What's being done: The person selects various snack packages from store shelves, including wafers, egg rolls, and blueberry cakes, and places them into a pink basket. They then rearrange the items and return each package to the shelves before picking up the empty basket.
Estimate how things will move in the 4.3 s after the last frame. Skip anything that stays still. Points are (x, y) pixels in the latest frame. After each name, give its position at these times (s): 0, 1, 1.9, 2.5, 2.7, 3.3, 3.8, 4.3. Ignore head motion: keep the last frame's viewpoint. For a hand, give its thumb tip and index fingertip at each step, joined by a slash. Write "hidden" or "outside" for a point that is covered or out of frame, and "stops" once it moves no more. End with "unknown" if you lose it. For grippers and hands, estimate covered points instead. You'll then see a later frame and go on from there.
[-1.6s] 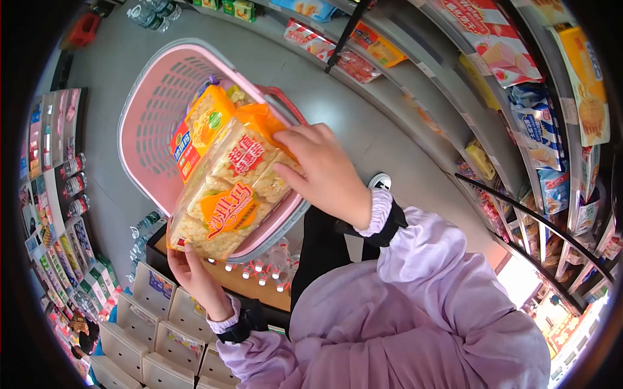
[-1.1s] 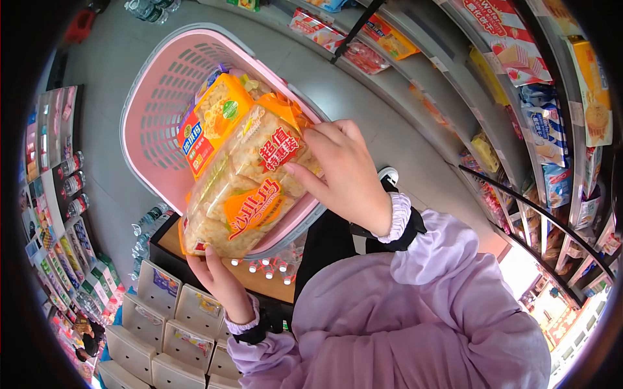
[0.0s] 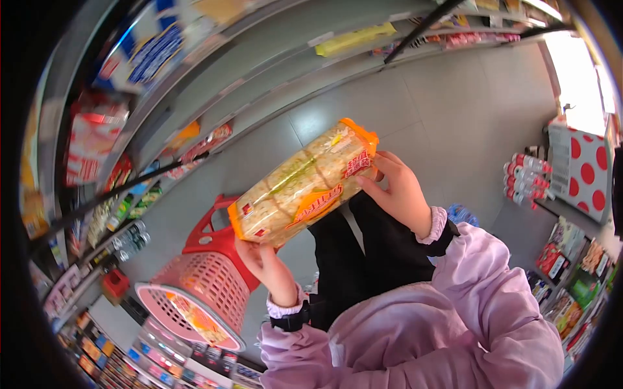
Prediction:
clear sachima pack with orange ends: (304, 183) (287, 98) stops
left hand: (262, 238)/(245, 223) (270, 115)/(266, 106) (260, 111)/(255, 103) (262, 118)/(256, 108) (261, 115)/(254, 108) (276, 133)/(271, 124) (305, 136)/(302, 126) (283, 198)/(276, 183)
right hand: (362, 180)/(368, 165) (319, 90)/(323, 85) (317, 100)/(318, 91) (313, 100)/(316, 89) (315, 97)/(318, 88) (314, 110)/(310, 102) (327, 144)/(324, 136) (316, 213)/(311, 204)

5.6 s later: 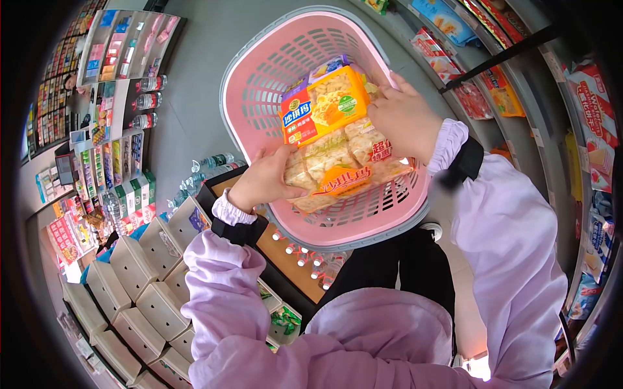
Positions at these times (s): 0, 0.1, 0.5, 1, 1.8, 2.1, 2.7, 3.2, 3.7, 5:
clear sachima pack with orange ends: (343, 165) (342, 166) (338, 170) (387, 211) (513, 290) (504, 276) (516, 241) (521, 228) stops
left hand: (303, 193)/(294, 152) (303, 194)/(298, 151) (300, 207)/(296, 164) (302, 244)/(303, 198) (508, 281)/(525, 277) (502, 263)/(515, 263) (512, 224)/(524, 226) (513, 216)/(525, 211) (512, 215)/(524, 210) (497, 247)/(506, 242)
right hand: (401, 146)/(384, 118) (400, 146)/(382, 118) (395, 148)/(388, 133) (478, 226)/(490, 210) (514, 311)/(523, 306) (502, 298)/(510, 294) (515, 260)/(520, 259) (523, 245)/(526, 244) (518, 244)/(521, 245) (500, 256)/(501, 253)

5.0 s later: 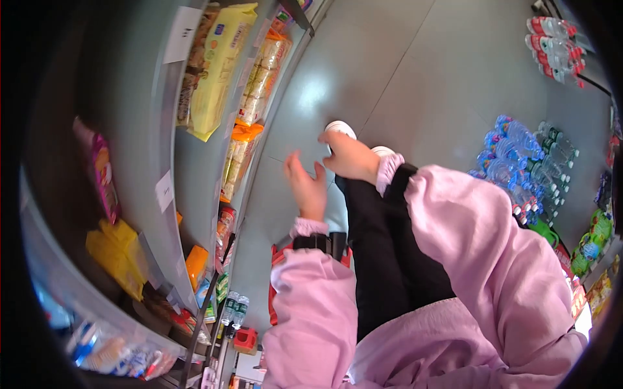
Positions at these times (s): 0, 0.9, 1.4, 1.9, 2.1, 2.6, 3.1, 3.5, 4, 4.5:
orange and red sachima pack with blue label: hidden (296, 365) (296, 365) (293, 371) (297, 353) (298, 355) (289, 388) outside (270, 352) (256, 321)
left hand: (316, 165)/(297, 151) (322, 354)/(313, 349) outside (309, 370)/(308, 369) (307, 368)/(309, 361) (307, 365)/(307, 360) outside outside (284, 359)/(270, 354) (271, 321)/(260, 318)
right hand: (326, 158)/(323, 141) (333, 336)/(327, 328) outside/(307, 386) (288, 379)/(275, 376) (284, 365)/(276, 360) (290, 366)/(287, 362) outside outside (282, 346)/(277, 330) (254, 303)/(250, 288)

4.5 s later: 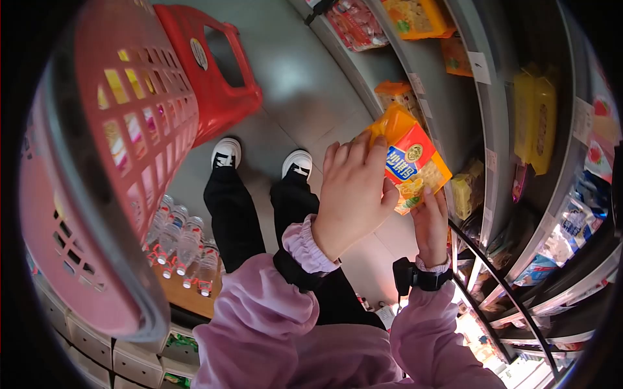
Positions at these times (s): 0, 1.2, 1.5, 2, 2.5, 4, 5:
orange and red sachima pack with blue label: (409, 159) (453, 93) (444, 78) (433, 78) stops
left hand: (383, 179)/(381, 138) (452, 80)/(459, 61) (432, 69)/(435, 40) (412, 108)/(410, 77) (336, 302)/(357, 267) unknown
right hand: (430, 188)/(424, 173) (462, 120)/(470, 111) (448, 108)/(456, 98) (442, 122)/(449, 114) (339, 216)/(332, 195) unknown

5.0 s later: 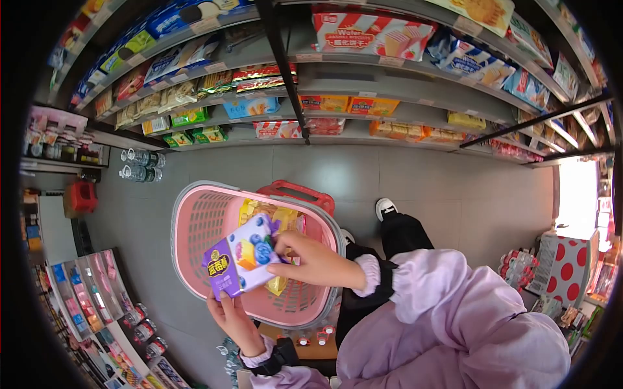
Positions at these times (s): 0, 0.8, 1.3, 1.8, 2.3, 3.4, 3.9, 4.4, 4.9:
purple blueberry cake pack: (242, 257) (396, 204) (458, 185) (499, 168) (504, 172) (503, 113) stops
left hand: (221, 293)/(217, 285) (361, 238)/(347, 223) (433, 200)/(429, 194) (485, 169)/(478, 161) (493, 170)/(489, 165) (495, 110)/(493, 107) (493, 107)/(492, 104) (497, 146)/(493, 142) (483, 186)/(480, 179)
right hand: (273, 272)/(285, 257) (437, 222)/(443, 220) (485, 204)/(488, 204) (518, 187)/(521, 186) (521, 187)/(523, 189) (519, 124)/(521, 118) (514, 123)/(518, 118) (516, 169)/(515, 163) (507, 187)/(503, 181)

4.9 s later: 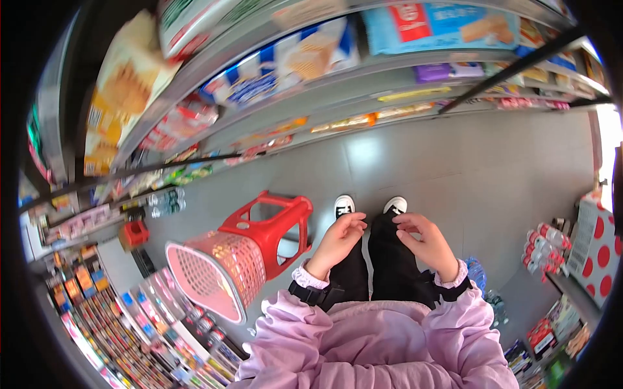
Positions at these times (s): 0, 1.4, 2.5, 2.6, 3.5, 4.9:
yellow and clear nut pastry pack: hidden (190, 281) (202, 279) (200, 279) (200, 279) (146, 294)
left hand: (361, 229)/(364, 216) (211, 290)/(212, 287) (217, 286)/(219, 283) (217, 286)/(219, 283) (216, 287)/(218, 283) (174, 310)/(168, 300)
right hand: (399, 233)/(398, 221) (201, 275)/(199, 269) (212, 255)/(211, 248) (211, 257)/(210, 250) (210, 256)/(208, 249) (174, 293)/(162, 274)

